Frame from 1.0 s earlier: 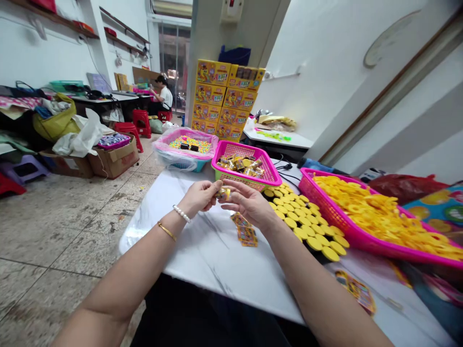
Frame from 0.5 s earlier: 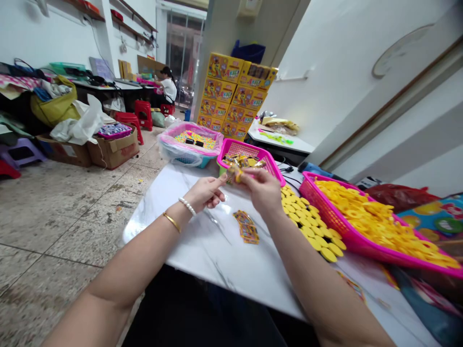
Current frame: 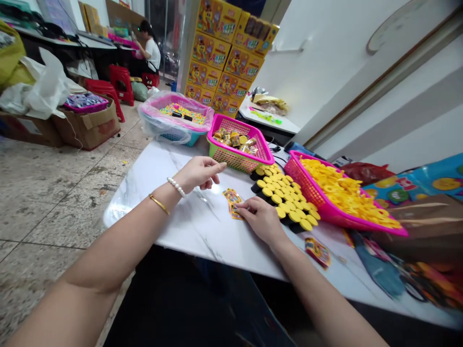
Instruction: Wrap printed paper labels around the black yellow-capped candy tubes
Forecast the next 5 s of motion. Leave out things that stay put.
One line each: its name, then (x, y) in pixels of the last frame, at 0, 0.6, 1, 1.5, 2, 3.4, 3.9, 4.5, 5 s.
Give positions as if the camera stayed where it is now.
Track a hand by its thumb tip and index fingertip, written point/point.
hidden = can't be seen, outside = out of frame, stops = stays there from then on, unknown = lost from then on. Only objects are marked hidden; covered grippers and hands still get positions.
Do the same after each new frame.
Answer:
printed yellow label: (236, 210) (224, 179) (227, 179) (232, 177) (234, 170) (234, 173) (207, 150) (207, 155) (212, 155)
left hand: (230, 163)/(219, 174) (224, 174)/(219, 175) (224, 176)/(223, 173) (228, 164)/(220, 171) (235, 160)/(226, 175) (235, 175)/(233, 175) (209, 146)/(206, 149) (204, 152)/(205, 152) (211, 149)/(210, 155)
right hand: (237, 209)/(238, 211) (228, 170)/(227, 168) (230, 173)/(226, 179) (238, 170)/(237, 182) (238, 172)/(235, 181) (231, 177)/(231, 182) (203, 180)/(193, 163) (227, 156)/(228, 152) (221, 159)/(231, 155)

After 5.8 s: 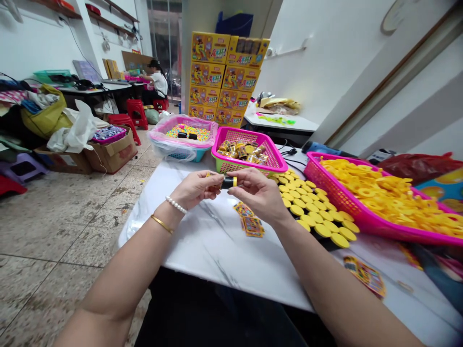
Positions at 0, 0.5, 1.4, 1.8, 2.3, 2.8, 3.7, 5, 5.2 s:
black yellow-capped candy tube: (229, 182) (225, 184) (225, 187) (224, 191) (222, 189) (231, 178) hidden hidden hidden
printed yellow label: (218, 181) (220, 185) (223, 187) (223, 191) (222, 189) (227, 178) hidden hidden hidden
left hand: (228, 177)/(220, 181) (226, 172)/(223, 184) (229, 173)/(222, 187) (225, 171)/(222, 190) (230, 178)/(226, 192) (210, 166)/(202, 165) (220, 169)/(213, 175) (207, 266)/(203, 270) (209, 275)/(210, 278)
right hand: (228, 190)/(228, 175) (230, 189)/(228, 180) (229, 190)/(225, 178) (226, 192)/(228, 184) (226, 190)/(229, 185) (234, 173)/(240, 168) (236, 211)/(231, 195) (226, 255)/(227, 276) (227, 259)/(227, 282)

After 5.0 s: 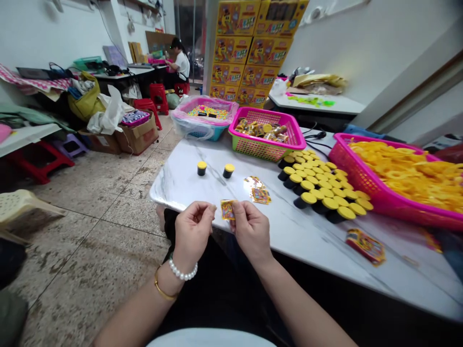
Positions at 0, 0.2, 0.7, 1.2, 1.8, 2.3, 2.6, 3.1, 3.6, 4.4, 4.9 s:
black yellow-capped candy tube: (229, 171) (229, 171) (229, 171) (226, 170) (218, 171) (219, 173) (218, 173) (210, 177) (205, 177) (207, 179) (208, 181)
printed yellow label: (228, 209) (227, 212) (220, 212) (205, 196) (204, 175) (207, 177) (207, 175) (200, 175) (200, 175) (205, 178) (206, 181)
left hand: (218, 206)/(214, 212) (219, 210)/(219, 216) (224, 214)/(221, 215) (206, 195)/(206, 196) (200, 176)/(201, 174) (203, 175)/(203, 175) (203, 173)/(200, 176) (207, 177)/(201, 175) (208, 175)/(206, 173) (212, 182)/(214, 175) (205, 168)/(205, 183)
right hand: (233, 201)/(233, 219) (233, 204)/(233, 223) (228, 209)/(225, 224) (226, 172)/(222, 162) (217, 170)/(218, 167) (215, 171)/(223, 171) (213, 178)/(222, 170) (212, 182)/(212, 172) (214, 181)/(210, 171) (211, 177)/(214, 179) (211, 184)/(209, 176)

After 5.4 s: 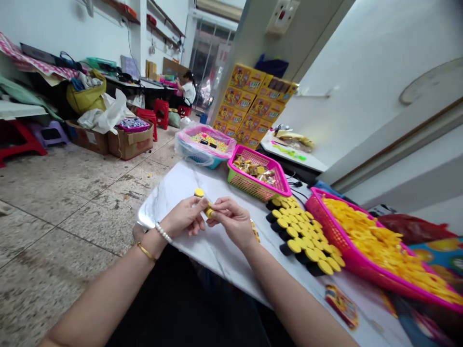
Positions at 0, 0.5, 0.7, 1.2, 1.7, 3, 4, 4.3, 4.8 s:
printed yellow label: hidden hidden (249, 233) (237, 223) (223, 211) (214, 216) (223, 216) (223, 215) (214, 219)
left hand: (212, 199)/(210, 208) (213, 206)/(208, 204) (209, 203)/(204, 208) (231, 220)/(221, 229) (221, 212)/(217, 214) (216, 213)/(213, 216) (219, 214)/(216, 219) (213, 217)/(208, 218) (212, 221)/(207, 222)

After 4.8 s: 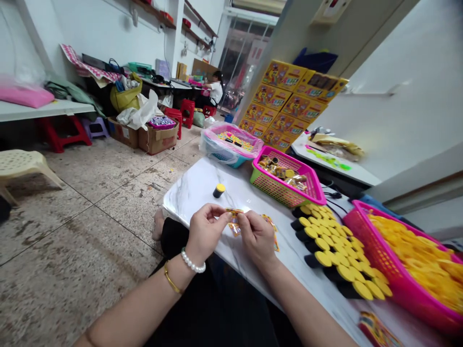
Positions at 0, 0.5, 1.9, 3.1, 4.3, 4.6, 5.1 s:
black yellow-capped candy tube: (219, 191) (219, 191) (239, 185) (265, 188) (255, 194) (256, 194) (258, 199)
printed yellow label: (234, 212) (227, 211) (225, 189) (252, 185) (255, 193) (255, 193) (257, 198)
left hand: (232, 212)/(226, 213) (229, 208)/(219, 208) (225, 188)/(221, 188) (260, 189)/(254, 181) (262, 197)/(261, 194) (263, 195)/(261, 192) (262, 187)/(254, 201)
right hand: (241, 215)/(243, 230) (238, 205)/(235, 219) (246, 181)/(241, 184) (261, 195)/(265, 183) (261, 200)/(261, 193) (263, 197)/(260, 195) (259, 202)/(257, 193)

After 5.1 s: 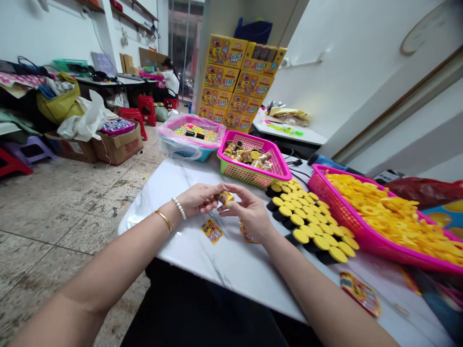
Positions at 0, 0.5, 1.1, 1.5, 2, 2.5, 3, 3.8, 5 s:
printed yellow label: hidden hidden (250, 230) (225, 194) (228, 193) (231, 191) (229, 194) (231, 202) (257, 204)
left hand: (226, 184)/(223, 200) (228, 190)/(224, 196) (230, 194)/(223, 202) (227, 192)/(221, 195) (227, 194)/(220, 191) (227, 179)/(221, 191) (231, 187)/(225, 192) (230, 204)/(226, 206) (253, 199)/(258, 200)
right hand: (226, 204)/(224, 191) (249, 182)/(249, 175) (253, 222)/(255, 228) (231, 190)/(234, 191) (230, 192)/(232, 192) (238, 188)/(245, 185) (233, 192)/(242, 185) (279, 213)/(283, 209) (278, 212)/(280, 204)

